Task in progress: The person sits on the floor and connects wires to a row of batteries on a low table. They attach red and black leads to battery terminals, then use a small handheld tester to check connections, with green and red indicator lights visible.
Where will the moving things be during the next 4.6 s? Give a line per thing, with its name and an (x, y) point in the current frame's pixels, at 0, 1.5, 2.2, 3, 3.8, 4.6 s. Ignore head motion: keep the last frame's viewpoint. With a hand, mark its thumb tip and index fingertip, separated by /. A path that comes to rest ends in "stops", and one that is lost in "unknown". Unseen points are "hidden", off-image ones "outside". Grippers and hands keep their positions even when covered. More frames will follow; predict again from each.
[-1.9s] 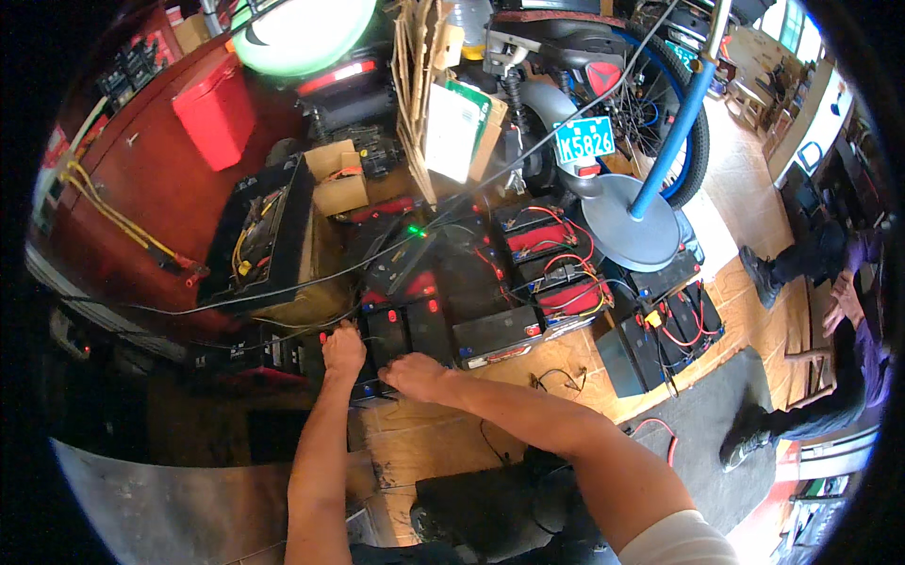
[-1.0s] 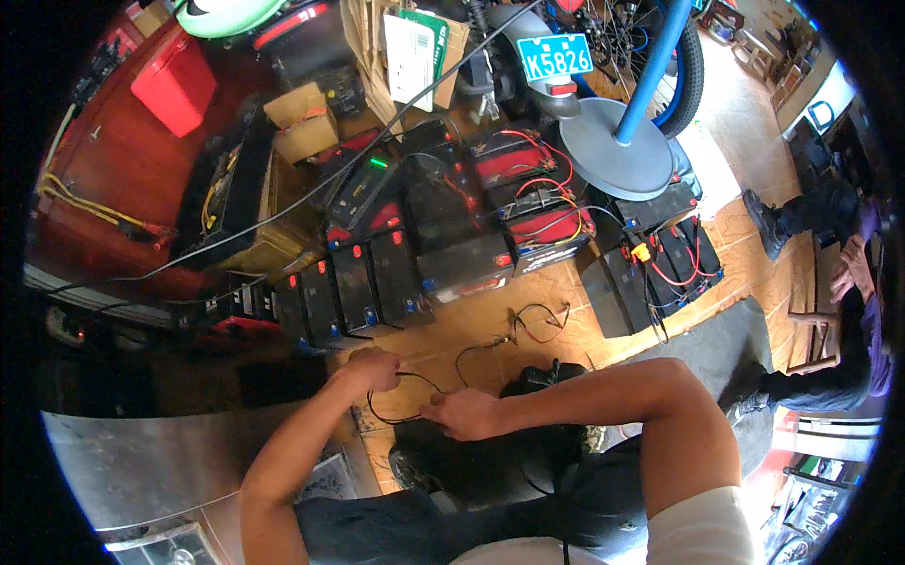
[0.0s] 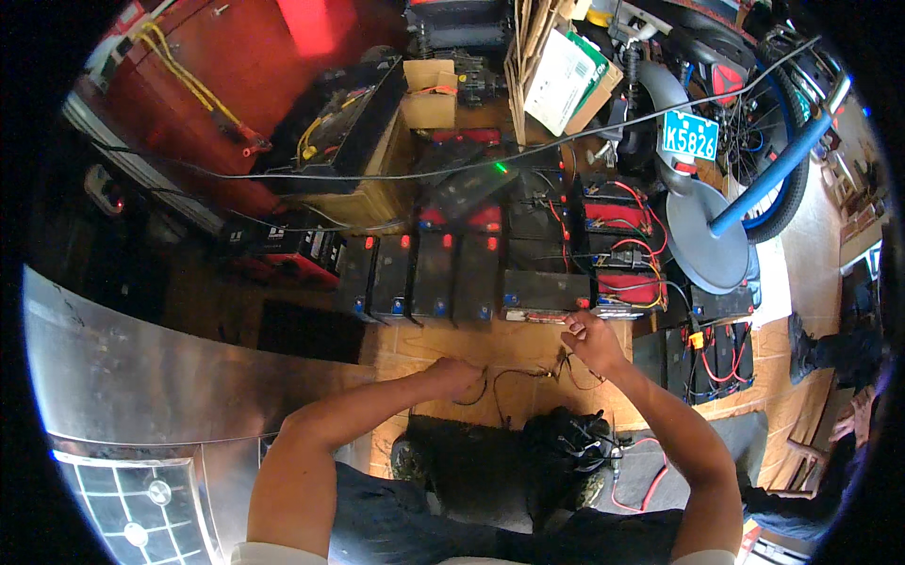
bunch of short black jumper wires: (477, 393) (501, 405) (492, 402) (489, 406) (492, 407) (477, 394)
left hand: (468, 389)/(475, 379) (490, 401)/(495, 395) (486, 406)/(490, 393) (478, 407)/(480, 395) stops
right hand: (563, 336)/(567, 323) (555, 306)/(546, 271) (539, 313)/(542, 270) (541, 314)/(535, 271) stops

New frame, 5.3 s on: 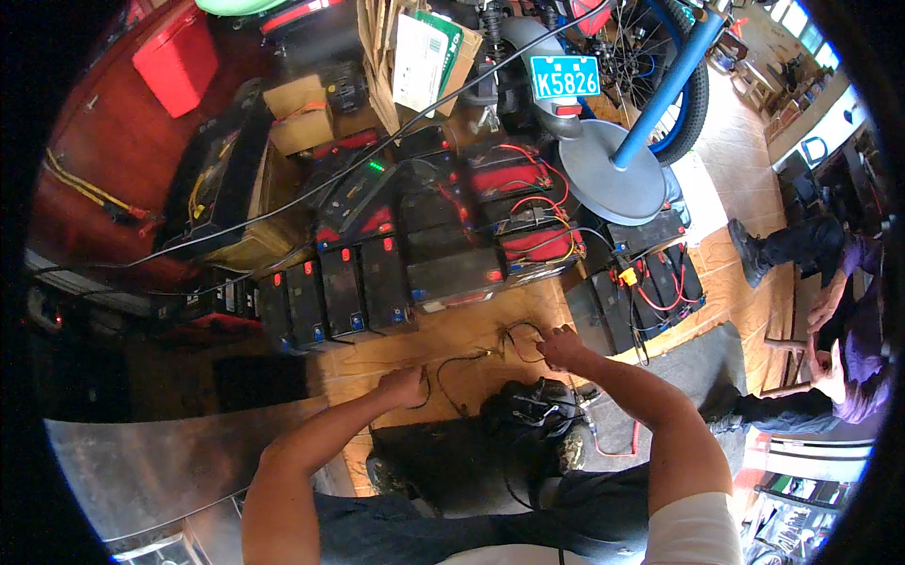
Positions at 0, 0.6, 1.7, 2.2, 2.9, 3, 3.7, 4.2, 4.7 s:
bunch of short black jumper wires: (424, 393) (405, 394) (424, 343) (418, 375) (424, 361) (429, 365) (449, 386) (457, 361) (454, 358)
short black jumper wire: (520, 338) (516, 337) (490, 357) hidden hidden hidden hidden hidden hidden
short black jumper wire: (447, 367) (447, 367) (447, 367) (446, 386) (451, 381) (450, 380) hidden hidden hidden
left hand: (425, 394)/(419, 375) (395, 417)/(396, 409) (430, 336)/(436, 344) (434, 372)/(432, 377) (439, 377)/(429, 365) (444, 381)/(434, 365) (468, 376)/(465, 355) (456, 371)/(457, 361) (444, 373)/(446, 367)
right hand: (542, 363)/(539, 345) (518, 340)/(523, 329) (502, 342)/(495, 339) (453, 359)/(450, 351) (478, 377)/(474, 365) (460, 361)/(455, 341) (450, 360)/(452, 344) (547, 383)/(554, 348) (542, 422)/(536, 396)

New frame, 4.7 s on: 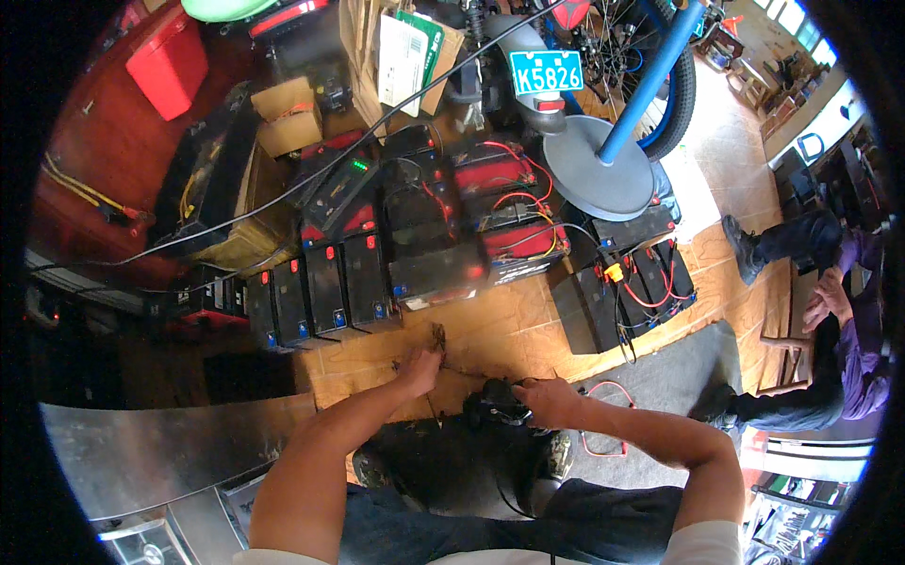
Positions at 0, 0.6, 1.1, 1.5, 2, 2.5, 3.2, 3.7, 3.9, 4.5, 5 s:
bunch of short black jumper wires: (440, 356) (436, 354) (360, 392) (335, 414) (335, 414) (335, 414) (335, 414) (335, 414) (335, 414) (351, 401) (381, 386)
left hand: (430, 371)/(433, 365) (437, 366)/(433, 362) (374, 393)/(366, 392) (277, 298)/(270, 282) unknown
right hand: (527, 421)/(521, 394) (542, 330)/(549, 307) unknown

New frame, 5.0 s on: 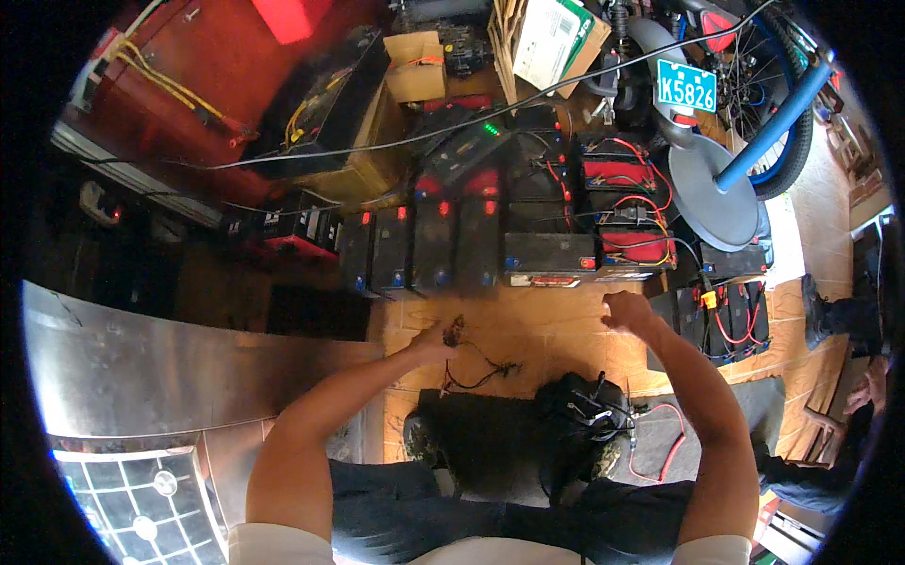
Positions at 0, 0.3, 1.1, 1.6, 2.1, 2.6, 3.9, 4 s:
bunch of short black jumper wires: (461, 353) (503, 334) (552, 255) (517, 272) (554, 262) (552, 251) (575, 233) (580, 233)
left hand: (458, 354)/(453, 333) (505, 340)/(510, 317) (560, 246)/(567, 225) (523, 225)/(521, 242) (535, 214)/(527, 240) (534, 231)/(543, 238) (542, 219)/(555, 231) (545, 221)/(559, 234)
right hand: (601, 321)/(607, 305) (540, 357)/(563, 350) (540, 281)/(536, 279) (540, 287)/(536, 284) (560, 287)/(569, 275) (568, 273)/(578, 269) (574, 246)/(573, 253) (571, 249)/(566, 253)

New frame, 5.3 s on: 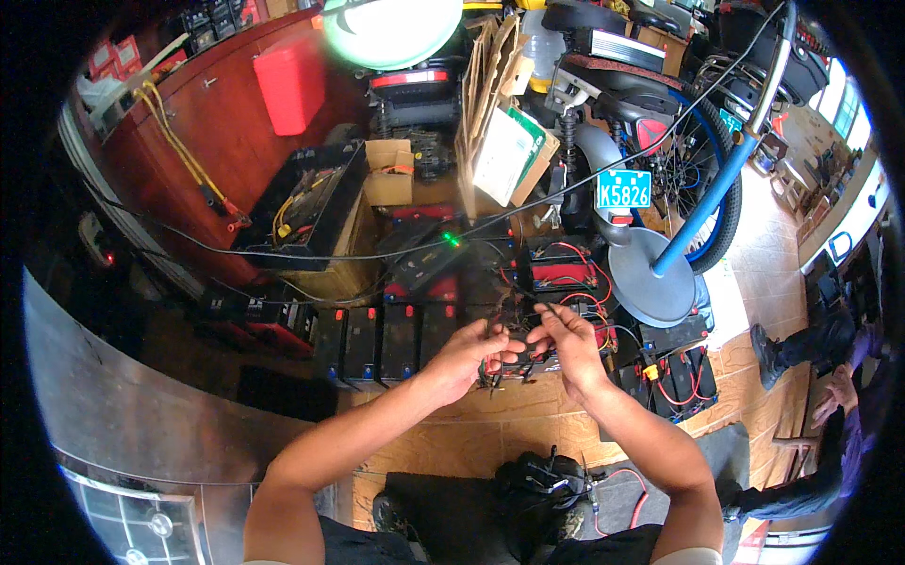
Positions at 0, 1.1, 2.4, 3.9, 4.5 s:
bunch of short black jumper wires: (509, 339) (503, 365) (479, 327) (468, 383) (490, 404)
left hand: (505, 335)/(510, 330) (497, 323)/(516, 333) (478, 295)/(485, 319) (506, 354)/(481, 371) (517, 418)/(507, 420)
right hand: (543, 313)/(532, 308) (515, 333)/(507, 319) (474, 396)/(516, 304) outside (501, 415)/(490, 369)

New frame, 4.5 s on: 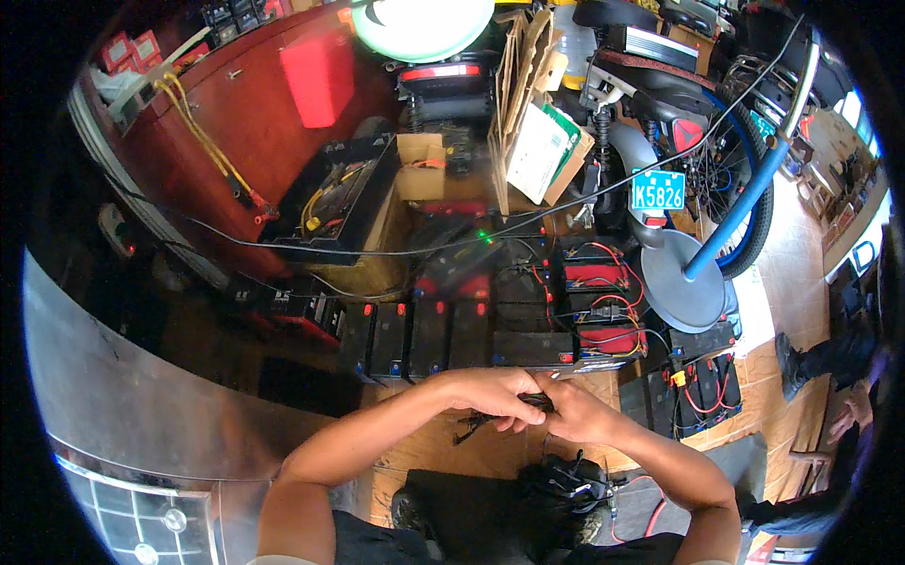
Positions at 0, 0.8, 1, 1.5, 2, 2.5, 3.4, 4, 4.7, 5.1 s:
bunch of short black jumper wires: (520, 407) (543, 427) (548, 422) (549, 432) (552, 427) (553, 428) (540, 435) (555, 428) stops
black battery charger with green LEDs: (458, 260) (466, 255) (468, 293) (464, 339) (457, 343) stops
plain black battery charger: (438, 233) (438, 233) (438, 233) (438, 233) (446, 234) (443, 287) (397, 318) (406, 317) stops
metal air screwdriver with red hose: (612, 494) (612, 494) (612, 494) (612, 494) (612, 494) (612, 494) (612, 494) (612, 494) (657, 509) (764, 451)
left hand: (546, 422)/(536, 423) (471, 284)/(455, 240) (457, 327)/(458, 272) (451, 377)/(460, 318) (448, 252)/(426, 216) (429, 310)/(430, 268) (412, 311)/(416, 296) (479, 441)/(483, 428) (602, 445)/(596, 444) (747, 468)/(756, 441)
right hand: (530, 417)/(521, 370) (546, 447)/(536, 428) (548, 441)/(544, 423) (545, 441)/(548, 430) (560, 434)/(559, 429) (564, 430)/(562, 422) (543, 442)/(531, 431) (617, 433)/(617, 428) (655, 519)/(656, 510) (764, 474)/(747, 462)

